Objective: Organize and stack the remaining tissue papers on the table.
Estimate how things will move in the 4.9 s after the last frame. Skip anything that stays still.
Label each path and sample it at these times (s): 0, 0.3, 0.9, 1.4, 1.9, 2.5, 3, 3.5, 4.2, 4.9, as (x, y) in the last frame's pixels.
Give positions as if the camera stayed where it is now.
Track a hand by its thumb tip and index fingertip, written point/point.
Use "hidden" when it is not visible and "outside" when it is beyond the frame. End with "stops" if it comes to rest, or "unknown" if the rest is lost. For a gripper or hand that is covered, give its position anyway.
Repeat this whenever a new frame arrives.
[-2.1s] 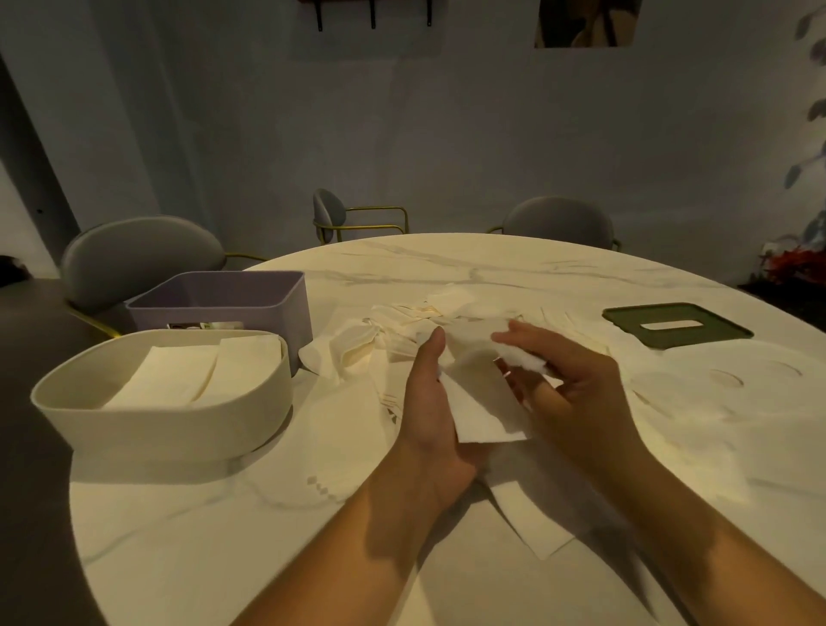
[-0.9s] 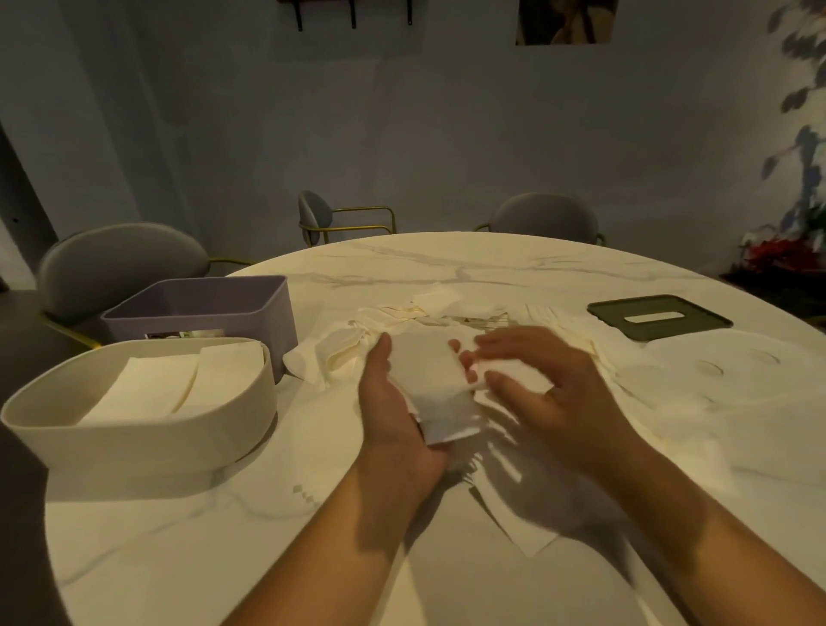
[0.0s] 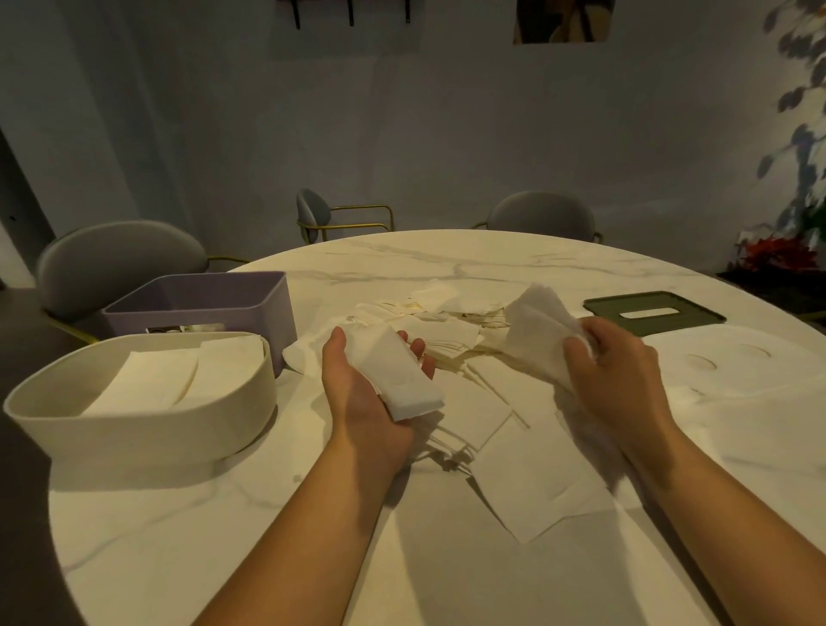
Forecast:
stack of white tissues: (394, 373) (419, 376) (448, 387) (370, 355) (372, 354) (410, 364) (458, 391) (446, 363) (447, 379) (448, 389)
white tissue: (545, 333) (556, 327) (453, 365) hidden hidden hidden hidden hidden hidden hidden
white tissue: hidden hidden hidden (443, 403) (448, 388) (576, 331) (458, 350) hidden hidden hidden
left hand: (345, 321)/(398, 328) (380, 315)/(429, 328) (450, 319)/(484, 343) (334, 334)/(351, 323) (331, 331)/(345, 320) (376, 332)/(402, 322) (419, 327)/(463, 336) (440, 348)/(445, 337) (439, 352)/(446, 346) (452, 345)/(458, 351)
right hand: (565, 333)/(562, 332) (571, 308)/(579, 300) (480, 342)/(445, 358) (469, 428)/(453, 377) (483, 377)/(460, 384) (571, 335)/(564, 337) (483, 369)/(458, 345) (537, 318)/(524, 299) (577, 329)/(575, 332) (472, 391)/(455, 391)

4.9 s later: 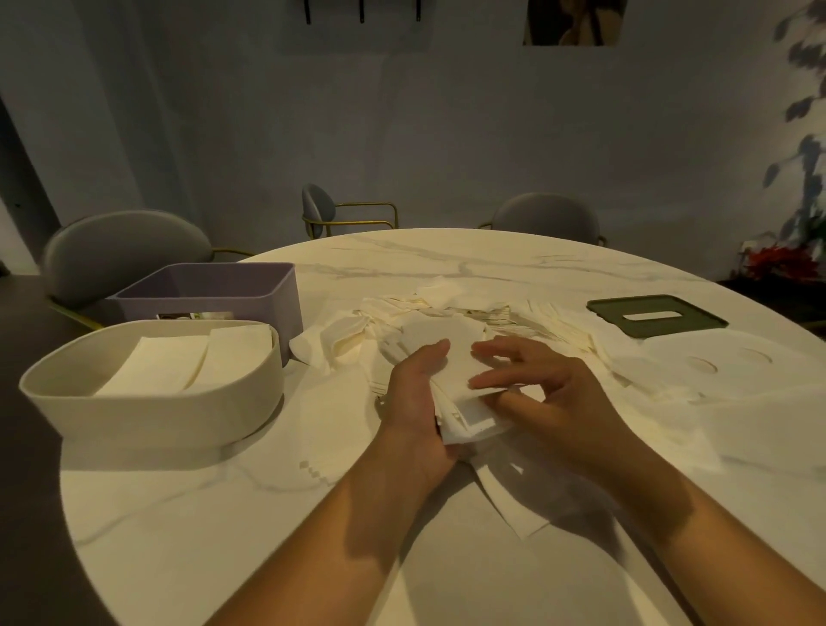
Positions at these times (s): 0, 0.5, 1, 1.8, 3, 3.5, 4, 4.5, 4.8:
stack of white tissues: (454, 381) (443, 372) (454, 408) (453, 458) (457, 468) (462, 466) (468, 463) (462, 455) (466, 469)
left hand: (460, 338)/(465, 345) (428, 348)/(446, 356) (447, 410)/(405, 372) (448, 455)/(396, 361) (431, 457)/(420, 417) (445, 458)/(397, 364) (441, 449)/(446, 439) (463, 456)/(406, 361) (447, 456)/(409, 364)
right hand: (477, 384)/(462, 383) (492, 363)/(515, 335) (498, 404)/(529, 365) (465, 432)/(506, 360) (476, 433)/(488, 405) (471, 435)/(503, 368) (499, 412)/(503, 405) (469, 442)/(502, 364) (480, 423)/(514, 364)

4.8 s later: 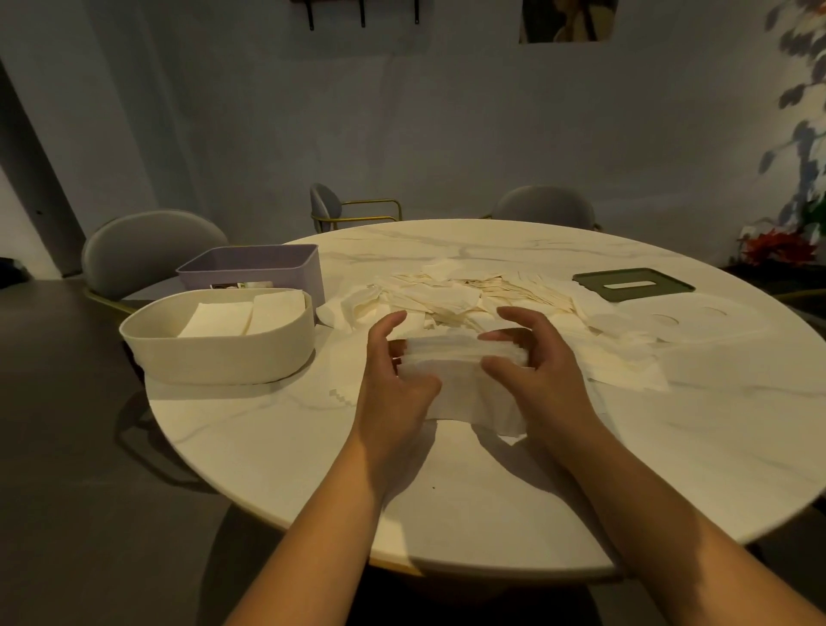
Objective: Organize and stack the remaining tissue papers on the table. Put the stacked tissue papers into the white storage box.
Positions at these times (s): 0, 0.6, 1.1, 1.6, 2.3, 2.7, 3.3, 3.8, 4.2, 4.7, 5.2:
stack of white tissues: (461, 381) (461, 382) (463, 378) (463, 379) (467, 376) (464, 378) (465, 375) (390, 335) (239, 270) (209, 304) (212, 317)
left hand: (447, 372)/(417, 304) (411, 339)/(428, 346) (442, 390)/(422, 314) (448, 393)/(436, 314) (451, 390)/(448, 330) (440, 388)/(440, 322) (441, 381)/(418, 320) (375, 314)/(390, 304) (225, 253)/(231, 235) (193, 299)/(195, 268) (199, 329)/(206, 311)
right hand: (471, 348)/(496, 302) (466, 356)/(478, 322) (474, 378)/(494, 303) (480, 381)/(491, 310) (507, 345)/(508, 345) (478, 354)/(502, 304) (475, 346)/(507, 305) (365, 289)/(389, 253) (240, 267)/(250, 267) (205, 305)/(231, 304) (210, 314)/(231, 315)

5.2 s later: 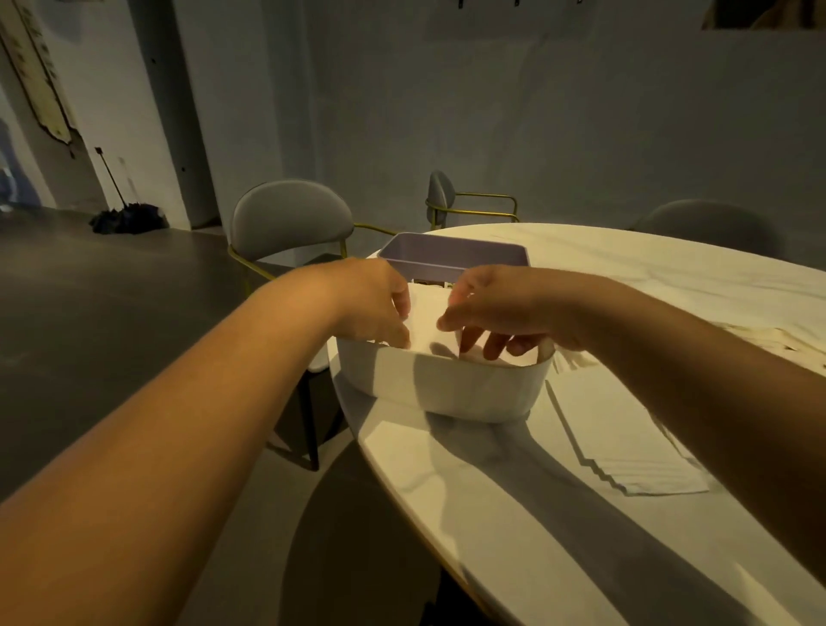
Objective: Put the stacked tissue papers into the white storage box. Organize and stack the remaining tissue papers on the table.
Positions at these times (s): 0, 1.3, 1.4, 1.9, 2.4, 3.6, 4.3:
stack of white tissues: (429, 323) (446, 321) stops
stack of white tissues: hidden (818, 406) (809, 402) (808, 407) outside (711, 362) (720, 365)
left hand: (414, 336)/(414, 312) (735, 384)/(704, 359) (728, 379)/(703, 364) (701, 382)/(714, 352) (799, 367)/(818, 362) (656, 312)/(726, 328) (668, 308)/(738, 330)
right hand: (429, 320)/(445, 323) (820, 389)/(818, 358) (793, 400)/(801, 364) (819, 428)/(807, 399) outside outside/(809, 397) (825, 410)/(798, 406)

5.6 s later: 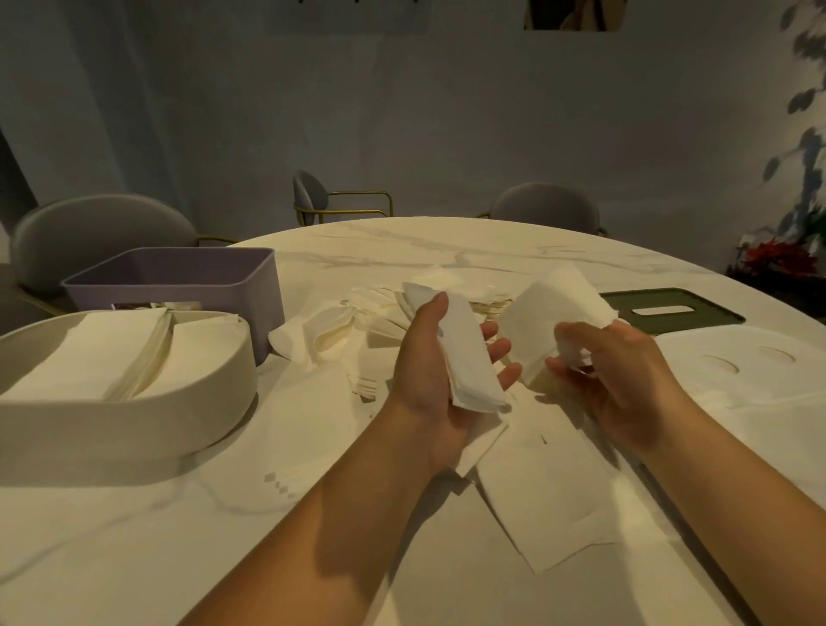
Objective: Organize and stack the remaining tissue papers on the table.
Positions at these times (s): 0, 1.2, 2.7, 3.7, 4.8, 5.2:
stack of white tissues: (465, 354) (469, 358) (510, 402) (493, 377) (482, 371) (485, 373)
left hand: (450, 290)/(497, 316) (466, 332)/(496, 327) (509, 345)/(535, 341) (471, 312)/(521, 328) (444, 311)/(520, 325) (454, 315)/(517, 326)
right hand: (549, 344)/(554, 325) (516, 321)/(499, 309) (539, 306)/(536, 297) (613, 307)/(609, 295) (475, 366)/(463, 325) (499, 342)/(476, 328)

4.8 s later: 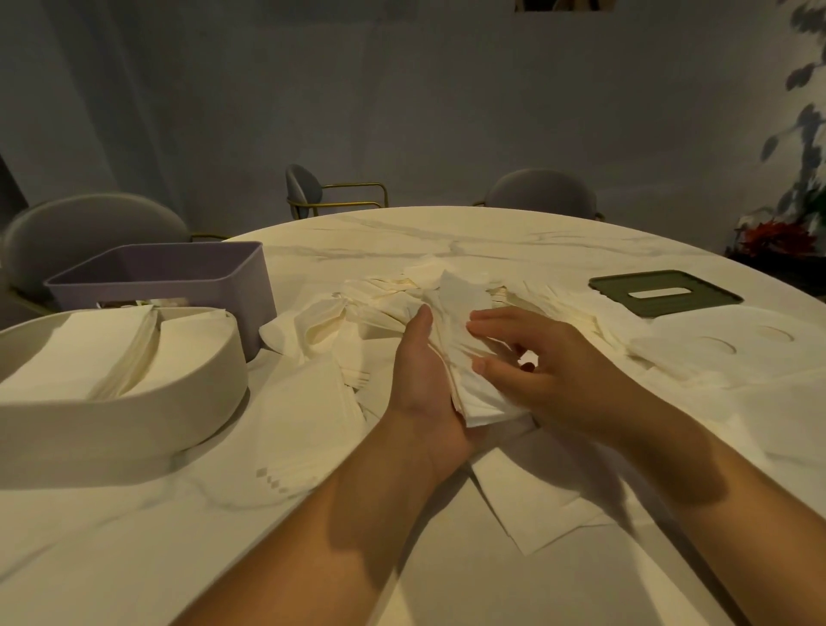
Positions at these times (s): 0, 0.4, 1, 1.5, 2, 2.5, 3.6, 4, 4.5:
stack of white tissues: (475, 359) (478, 361) (470, 360) (473, 361) (447, 340) (414, 338) (428, 347) stops
white tissue: hidden hidden hidden hidden hidden (513, 358) (522, 358) (528, 356) (567, 313)
left hand: (434, 299)/(512, 310) (445, 303)/(509, 311) (434, 304)/(503, 314) (435, 297)/(491, 304) (425, 295)/(463, 293) (401, 305)/(423, 302) (413, 313)/(440, 313) (417, 305)/(442, 310) (408, 296)/(435, 299)
right hand: (467, 353)/(455, 313) (491, 329)/(468, 315) (479, 352)/(457, 319) (510, 301)/(488, 298) (521, 289)/(507, 286) (529, 364)/(520, 330) (508, 352)/(513, 346) (520, 357)/(505, 345) (601, 313)/(603, 302)

